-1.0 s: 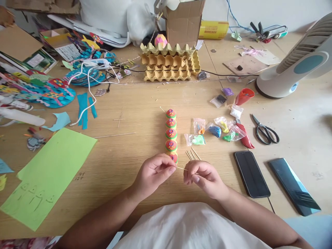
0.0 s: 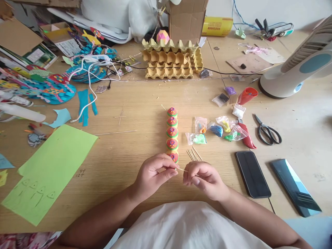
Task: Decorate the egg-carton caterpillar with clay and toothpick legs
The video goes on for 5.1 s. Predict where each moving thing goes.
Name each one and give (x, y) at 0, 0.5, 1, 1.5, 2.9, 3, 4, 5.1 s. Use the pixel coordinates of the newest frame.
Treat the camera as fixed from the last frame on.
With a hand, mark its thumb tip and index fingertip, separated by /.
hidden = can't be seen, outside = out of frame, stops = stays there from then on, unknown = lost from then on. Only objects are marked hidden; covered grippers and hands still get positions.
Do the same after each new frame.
toothpick with pale green clay tip: (182, 169) (181, 173) (181, 173) (182, 172) (183, 172) (185, 172) (185, 177) (184, 183)
left hand: (176, 171)/(177, 169) (177, 175)/(176, 172) (178, 178)/(178, 170) (176, 173)/(179, 168) (172, 164)/(173, 169) (172, 164)/(173, 169) (174, 166)/(181, 163) (177, 168)/(182, 172)
right hand: (192, 179)/(191, 185) (189, 183)/(189, 188) (190, 184)/(190, 189) (195, 176)/(193, 182) (198, 162)/(195, 164) (197, 161)/(195, 164) (182, 180)/(187, 183) (179, 185)/(185, 189)

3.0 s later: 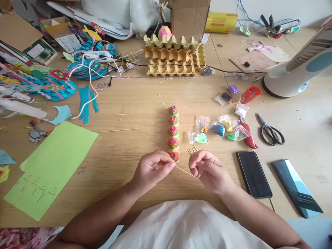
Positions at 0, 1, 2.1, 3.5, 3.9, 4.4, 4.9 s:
toothpick with pale green clay tip: (186, 172) (186, 176) (185, 182) (190, 169) (190, 169) (190, 166) (203, 128)
left hand: (173, 163)/(174, 168) (176, 165)/(182, 162) (178, 167)/(183, 171) (163, 103)/(163, 104) (163, 103)/(163, 105) (157, 101)/(157, 101) (165, 116)/(165, 111)
right hand: (198, 160)/(197, 163) (183, 179)/(188, 182) (180, 184)/(186, 188) (188, 169)/(191, 173) (187, 168)/(191, 173) (189, 165)/(191, 169) (204, 125)/(206, 129)

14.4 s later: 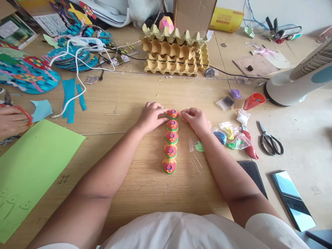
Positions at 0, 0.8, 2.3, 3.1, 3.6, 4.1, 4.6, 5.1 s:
toothpick with pale green clay tip: hidden hidden hidden hidden hidden hidden (200, 164) (179, 180)
left hand: (168, 118)/(169, 110) (168, 118)/(170, 110) (151, 134)/(156, 125) (179, 183)/(183, 186) (174, 178)/(175, 182) (175, 177)/(176, 179) (175, 176)/(175, 178) (176, 178)/(176, 180)
right hand: (181, 112)/(182, 115) (179, 113)/(179, 115) (204, 105)/(198, 123) (180, 193)/(180, 191) (202, 157)/(200, 158) (201, 159)/(199, 162) (206, 162)/(203, 163) (184, 180)/(179, 181)

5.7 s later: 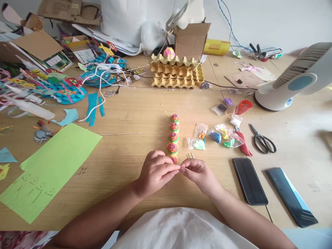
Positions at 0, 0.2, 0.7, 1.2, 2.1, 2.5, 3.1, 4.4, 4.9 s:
toothpick with pale green clay tip: (181, 169) (181, 168) (181, 168) (179, 165) (182, 173) (184, 170) (183, 170) (182, 174) (181, 177)
left hand: (178, 167)/(179, 169) (176, 167)/(179, 168) (176, 167)/(178, 167) (173, 163)/(177, 164) (176, 171)/(175, 172) (172, 166)/(174, 168) (174, 169)/(177, 169) (177, 174)/(178, 174) (177, 174)/(177, 176)
right hand: (179, 169)/(180, 171) (179, 169)/(180, 171) (182, 169)/(182, 173) (184, 176)/(185, 182) (190, 179)/(189, 185) (194, 175)/(192, 181) (194, 175)/(192, 181) (190, 180)/(190, 187) (186, 186)/(188, 192)

